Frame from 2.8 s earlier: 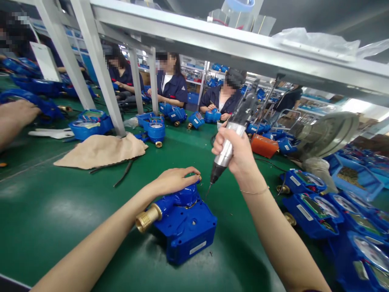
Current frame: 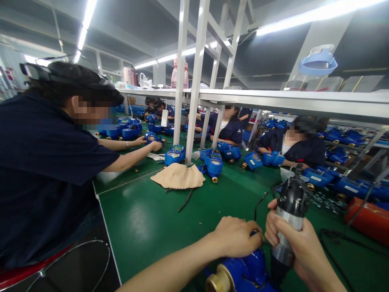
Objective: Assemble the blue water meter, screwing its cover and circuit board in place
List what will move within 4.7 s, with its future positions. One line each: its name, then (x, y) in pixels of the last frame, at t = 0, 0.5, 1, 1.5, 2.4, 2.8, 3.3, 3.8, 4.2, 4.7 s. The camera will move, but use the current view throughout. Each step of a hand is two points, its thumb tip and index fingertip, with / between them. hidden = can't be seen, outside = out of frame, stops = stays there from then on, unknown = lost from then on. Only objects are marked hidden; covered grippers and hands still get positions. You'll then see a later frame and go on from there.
right hand: (267, 211)/(271, 205) (264, 211)/(267, 208) (270, 211)/(273, 210) (276, 214)/(273, 206) (271, 212)/(273, 210) (273, 212)/(272, 206) (264, 211)/(262, 204) (275, 213)/(274, 207) (272, 213)/(271, 207) (266, 216)/(268, 209)

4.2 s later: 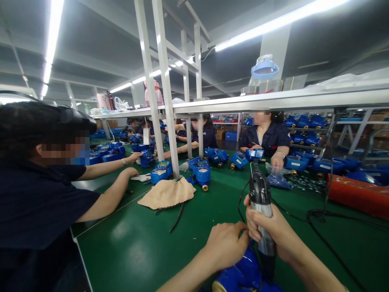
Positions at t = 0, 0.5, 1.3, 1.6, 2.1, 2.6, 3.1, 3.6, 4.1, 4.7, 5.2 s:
blue water meter with brass fittings: (242, 276) (241, 282) (249, 262) (251, 258) (252, 259) (252, 263) (250, 266) (250, 267) (249, 269) (249, 271) (250, 273)
black and silver electric screwdriver: (263, 221) (259, 220) (265, 214) (266, 213) (264, 212) stops
left hand: (247, 230)/(249, 235) (249, 230)/(247, 236) (250, 230)/(251, 241) (251, 229)/(251, 241) (251, 229)/(251, 241) (251, 229)/(252, 242) (251, 228)/(252, 242) (251, 228)/(252, 242) (248, 229)/(248, 243) stops
right hand: (246, 209)/(247, 203) (242, 213)/(245, 206) (252, 213)/(248, 201) (254, 212)/(249, 202) (254, 214)/(245, 199) (253, 213)/(246, 200) (253, 214)/(249, 202) (255, 216)/(251, 201) (251, 216)/(246, 201) stops

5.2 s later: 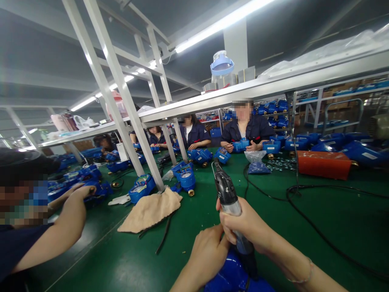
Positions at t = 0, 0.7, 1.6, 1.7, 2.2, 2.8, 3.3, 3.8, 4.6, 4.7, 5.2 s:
blue water meter with brass fittings: (233, 276) (235, 279) (236, 285) (236, 287) (238, 288) (238, 288) (237, 281) (233, 280) (233, 284) stops

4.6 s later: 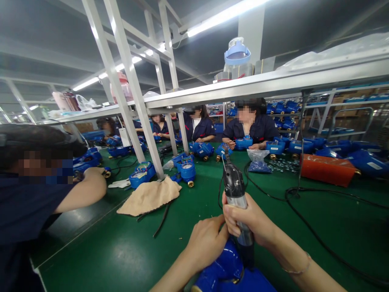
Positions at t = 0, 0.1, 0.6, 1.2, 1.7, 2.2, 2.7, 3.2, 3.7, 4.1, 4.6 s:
blue water meter with brass fittings: (230, 273) (229, 273) (228, 274) (221, 268) (222, 265) (221, 270) (229, 246) (227, 265) (229, 271) (227, 274) (229, 277)
black and silver electric screwdriver: (238, 207) (237, 207) (240, 207) (241, 206) (245, 206) (240, 206) (244, 201) (246, 208) (248, 209) (240, 206) (246, 205)
left hand: (228, 220)/(230, 232) (228, 221)/(230, 232) (227, 221)/(231, 228) (226, 221)/(229, 224) (224, 223)/(229, 224) (225, 221)/(229, 225) (227, 223)/(232, 225) (229, 220)/(234, 225) (229, 222)/(235, 226) (228, 221)/(230, 227) (228, 222)/(232, 223)
right hand: (222, 208)/(225, 204) (223, 209)/(224, 202) (221, 207)/(221, 196) (220, 202)/(220, 194) (221, 202)/(221, 190) (215, 203)/(221, 197) (224, 201)/(227, 197) (226, 202)/(230, 201) (229, 207)/(229, 199) (221, 207)/(222, 199) (224, 203)/(229, 202)

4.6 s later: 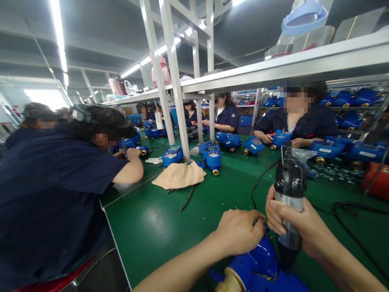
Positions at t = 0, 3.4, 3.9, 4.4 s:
blue water meter with brass fittings: (258, 270) (239, 254) (236, 261) (239, 256)
left hand: (262, 219)/(263, 220) (250, 223)/(252, 219) (240, 222)/(238, 215) (214, 204)/(216, 195)

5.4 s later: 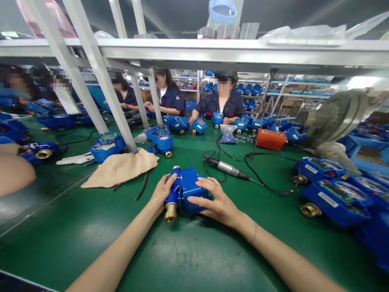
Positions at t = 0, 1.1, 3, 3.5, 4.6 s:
blue plastic meter cover: hidden (206, 196) hidden (235, 143) (235, 143)
left hand: (176, 172)/(177, 174) (197, 209)/(203, 187) unknown
right hand: (201, 210)/(191, 199) (200, 206)/(203, 182) (221, 179)/(219, 178) (219, 180)/(216, 177) (200, 191)/(197, 168)

